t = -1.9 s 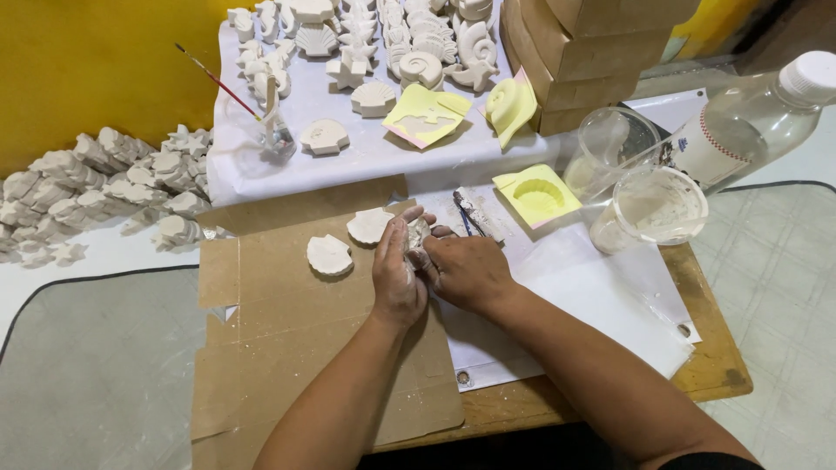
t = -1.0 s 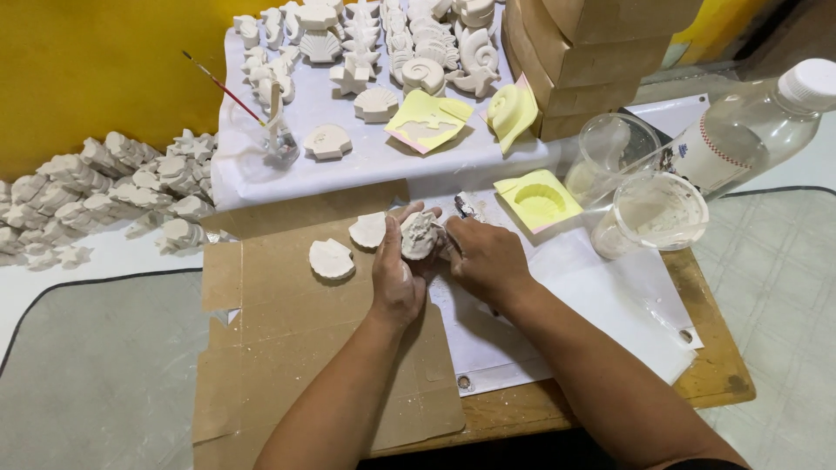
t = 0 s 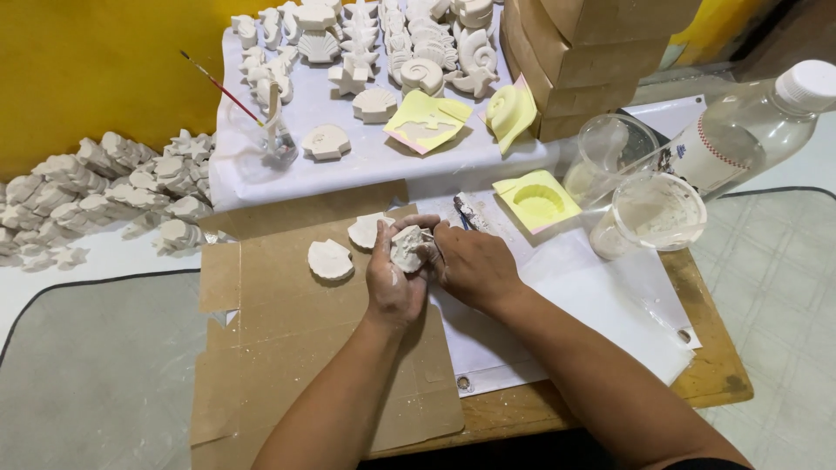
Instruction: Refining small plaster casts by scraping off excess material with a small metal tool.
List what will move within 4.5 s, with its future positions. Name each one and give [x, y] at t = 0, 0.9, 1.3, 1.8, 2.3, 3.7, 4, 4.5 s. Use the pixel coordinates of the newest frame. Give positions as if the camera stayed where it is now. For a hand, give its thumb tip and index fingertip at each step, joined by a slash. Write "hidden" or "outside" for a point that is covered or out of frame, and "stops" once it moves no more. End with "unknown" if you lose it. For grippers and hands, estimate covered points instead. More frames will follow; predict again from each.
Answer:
left hand: [378, 225]/[424, 218] [380, 227]/[422, 215] [385, 231]/[423, 220] [387, 234]/[424, 221] [378, 232]/[421, 218] [383, 233]/[416, 211] [389, 236]/[416, 208] [363, 217]/[419, 214]
right hand: [426, 239]/[445, 251] [419, 244]/[443, 250] [422, 251]/[443, 258] [423, 251]/[441, 255] [417, 254]/[438, 262] [418, 246]/[442, 255] [420, 251]/[450, 245] [427, 247]/[445, 249]

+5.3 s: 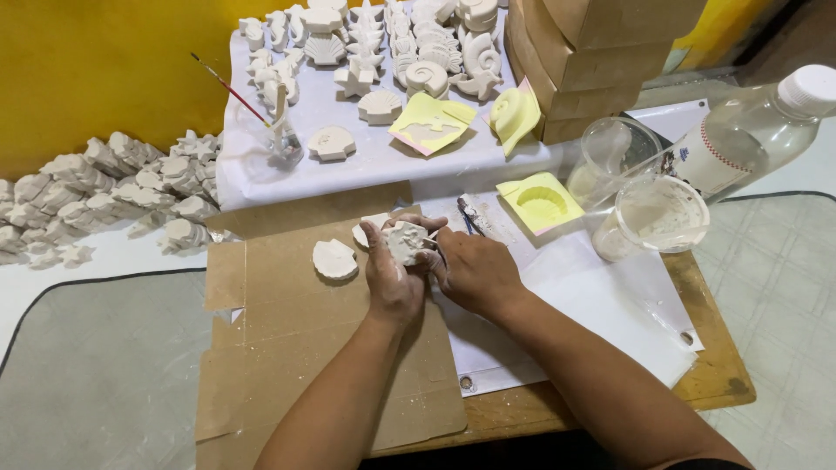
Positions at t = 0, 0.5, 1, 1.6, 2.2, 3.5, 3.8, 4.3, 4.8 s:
white plaster shell cast: [405, 243] [402, 244] [402, 245] [402, 242] [401, 246] [404, 246] [414, 250] [422, 239] [410, 237]
left hand: [359, 225]/[422, 218] [359, 225]/[412, 226] [360, 222]/[408, 221] [361, 225]/[411, 219] [359, 226]/[412, 221] [383, 228]/[396, 205] [396, 239]/[394, 195] [396, 223]/[434, 214] [384, 222]/[405, 206]
right hand: [423, 251]/[447, 256] [425, 249]/[447, 263] [420, 251]/[442, 266] [419, 252]/[446, 255] [417, 259]/[441, 267] [429, 252]/[438, 252] [413, 275]/[429, 239] [433, 249]/[435, 217] [438, 244]/[443, 239]

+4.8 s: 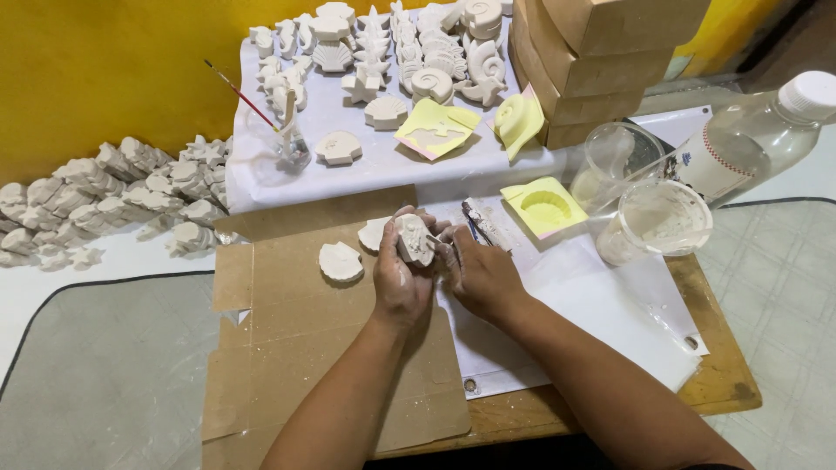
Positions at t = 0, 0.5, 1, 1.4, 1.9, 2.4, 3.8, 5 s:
white plaster shell cast: [414, 240] [411, 253] [411, 260] stops
small metal scraping tool: [436, 240] [432, 253] [426, 256] [423, 261] stops
left hand: [389, 226]/[410, 210] [378, 232]/[404, 230] [386, 242]/[407, 239] [384, 249]/[402, 243] stops
right hand: [442, 248]/[447, 243] [419, 273]/[449, 270] [421, 271]/[444, 273] [425, 272]/[443, 276] [423, 272]/[442, 277] [429, 266]/[443, 273] [421, 273]/[440, 273] [421, 275]/[444, 275]

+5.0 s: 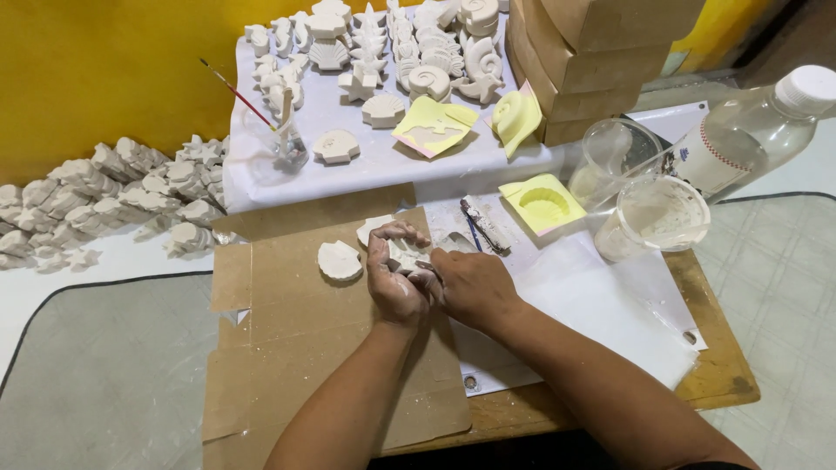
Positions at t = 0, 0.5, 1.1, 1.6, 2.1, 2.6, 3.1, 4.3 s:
white plaster shell cast: [408, 257] [408, 259] [406, 256] [406, 243] [411, 249] [412, 242] [421, 239] [423, 245]
small metal scraping tool: [423, 264] [418, 257] [422, 264] [451, 230] [449, 242] [455, 225] [440, 234] hidden
left hand: [385, 244]/[399, 238] [387, 250]/[401, 246] [383, 244]/[399, 238] [378, 225]/[403, 216] [385, 235]/[421, 216] [388, 228]/[418, 209] [398, 226]/[424, 204] [409, 244]/[430, 214]
right hand: [420, 272]/[443, 273] [420, 273]/[441, 276] [422, 270]/[441, 274] [451, 230]/[459, 247] [436, 243]/[478, 263] [458, 228]/[454, 231] [445, 237]/[446, 237] [423, 260]/[444, 276]

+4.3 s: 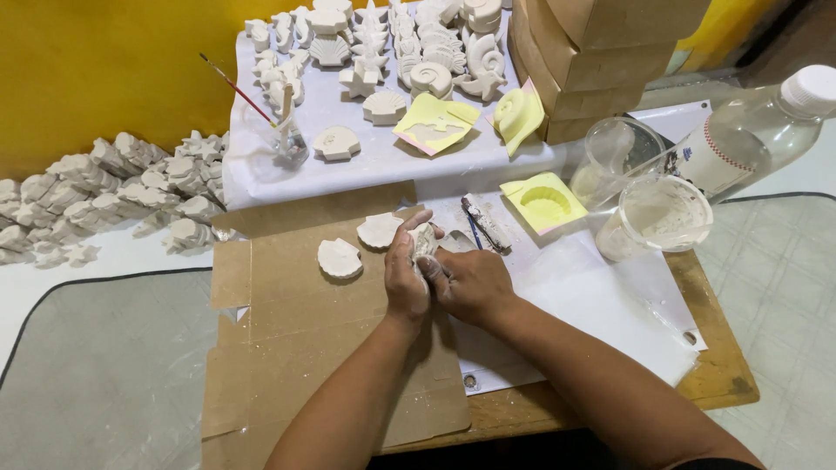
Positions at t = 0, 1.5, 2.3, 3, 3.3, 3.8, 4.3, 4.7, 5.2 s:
small metal scraping tool: hidden hidden hidden [467, 222] [468, 229] [437, 239] [438, 238] [436, 241] [423, 264]
left hand: [409, 243]/[430, 213] [413, 245]/[434, 215] [412, 247]/[433, 215] [395, 235]/[420, 206] [391, 235]/[416, 204] [400, 238]/[428, 210] [405, 236]/[431, 212] [405, 237]/[432, 211] [401, 235]/[424, 208]
right hand: [423, 259]/[444, 276] [429, 251]/[443, 277] [427, 254]/[442, 279] [451, 231]/[467, 256] [453, 225]/[475, 258] [441, 240]/[453, 259] [433, 242]/[451, 257] [430, 250]/[449, 259] [426, 270]/[441, 279]

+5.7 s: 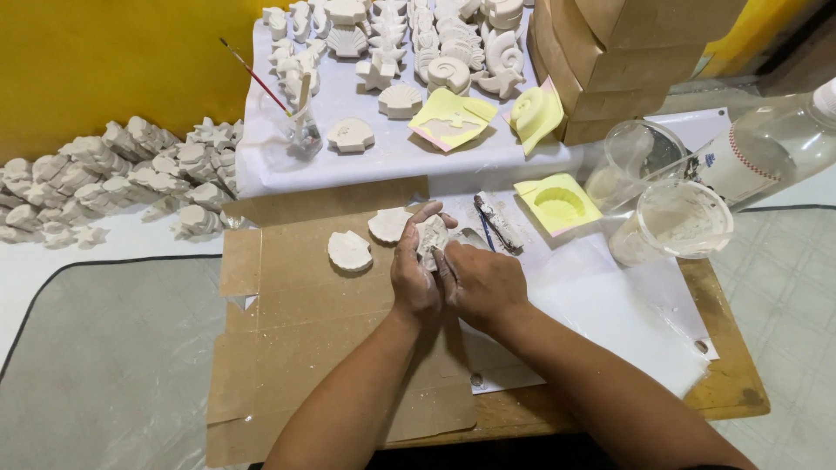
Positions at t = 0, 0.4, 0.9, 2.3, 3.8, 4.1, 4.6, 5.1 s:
white plaster shell cast: [431, 240] [432, 243] [433, 243] [430, 241] [436, 241] [420, 234] [412, 228] [410, 231]
small metal scraping tool: [439, 252] [446, 241] [449, 238] [439, 256] hidden [515, 195] hidden hidden
gray sandpaper scrap: [469, 239] [469, 239] [469, 239] [469, 239] [469, 239] [469, 239] [469, 239] [486, 229]
left hand: [414, 235]/[439, 205] [414, 233]/[439, 202] [415, 232]/[441, 203] [410, 234]/[436, 204] [421, 236]/[443, 203] [401, 232]/[417, 201] [381, 221]/[417, 198] [381, 220]/[414, 199]
right hand: [439, 258]/[454, 271] [446, 245]/[463, 263] [448, 242]/[465, 260] [442, 263]/[455, 276] [440, 258]/[460, 271] [517, 205]/[523, 199] [486, 213]/[506, 217] [478, 227]/[492, 231]

